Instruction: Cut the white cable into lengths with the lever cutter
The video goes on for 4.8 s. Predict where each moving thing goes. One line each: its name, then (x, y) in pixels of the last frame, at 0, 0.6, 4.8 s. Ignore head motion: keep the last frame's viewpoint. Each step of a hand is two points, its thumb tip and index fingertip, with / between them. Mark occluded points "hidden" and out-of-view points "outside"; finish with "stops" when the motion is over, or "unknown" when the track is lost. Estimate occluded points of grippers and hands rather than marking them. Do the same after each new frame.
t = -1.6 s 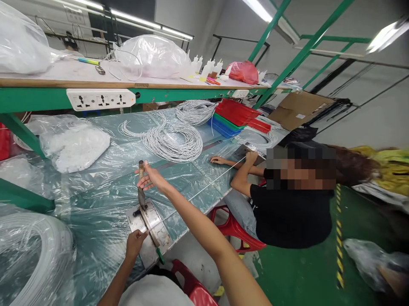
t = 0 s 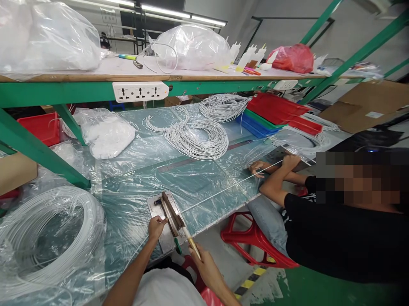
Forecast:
white cable: (168, 219) (158, 224) (144, 241)
lever cutter arm with wooden handle: (183, 228) (184, 215) (159, 170)
left hand: (168, 217)/(162, 224) (163, 221)/(160, 227) (43, 278)/(52, 266)
right hand: (190, 247)/(187, 248) (196, 231)/(189, 228) (81, 272)/(73, 304)

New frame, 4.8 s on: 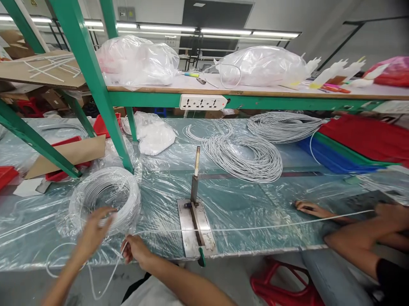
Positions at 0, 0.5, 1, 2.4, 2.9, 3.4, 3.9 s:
white cable: (176, 230) (197, 228) (198, 224) (196, 224) (187, 223) (189, 220) (180, 208)
lever cutter arm with wooden handle: (196, 174) (196, 174) (196, 174) (212, 239) (205, 243) (211, 195) (196, 174)
left hand: (113, 218)/(115, 215) (196, 229)/(195, 236) (196, 223)/(190, 229) (195, 222)/(188, 226) (193, 220)/(185, 226) (192, 220)/(188, 227) (185, 197)/(182, 203)

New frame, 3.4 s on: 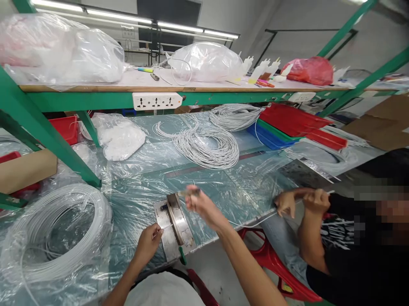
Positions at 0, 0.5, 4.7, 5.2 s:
white cable: (162, 229) (145, 225) (154, 243) (169, 236)
lever cutter arm with wooden handle: (181, 196) (167, 175) stops
left hand: (164, 229)/(161, 237) (148, 212)/(148, 217) unknown
right hand: (189, 197)/(187, 189) (163, 191)/(160, 177) (85, 273)/(83, 295) unknown

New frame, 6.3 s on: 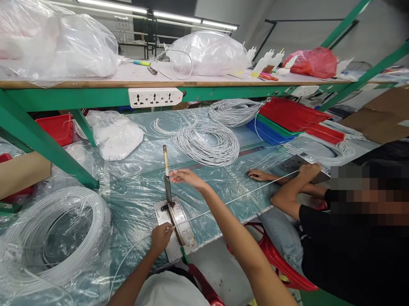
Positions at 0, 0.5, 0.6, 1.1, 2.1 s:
lever cutter arm with wooden handle: (167, 174) (167, 173) (167, 173) (172, 178) (189, 235)
right hand: (172, 172)/(169, 176) (170, 146)/(164, 152) (169, 145)/(162, 153) (179, 151)/(170, 161) (199, 262)/(201, 275)

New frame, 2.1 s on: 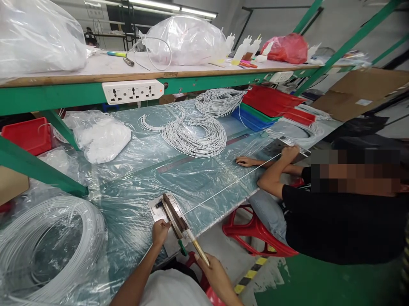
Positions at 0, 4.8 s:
white cable: (171, 222) (156, 239)
lever cutter arm with wooden handle: (186, 228) (157, 173)
right hand: (196, 254)/(199, 266) (111, 267)/(103, 281)

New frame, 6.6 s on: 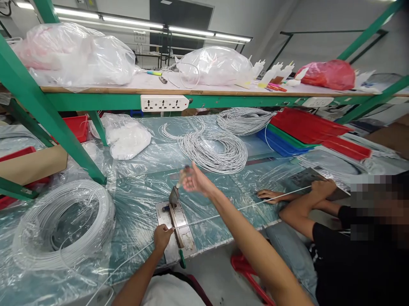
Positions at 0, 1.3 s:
lever cutter arm with wooden handle: (178, 185) (189, 238)
right hand: (191, 163)/(180, 174) (192, 272)/(191, 278)

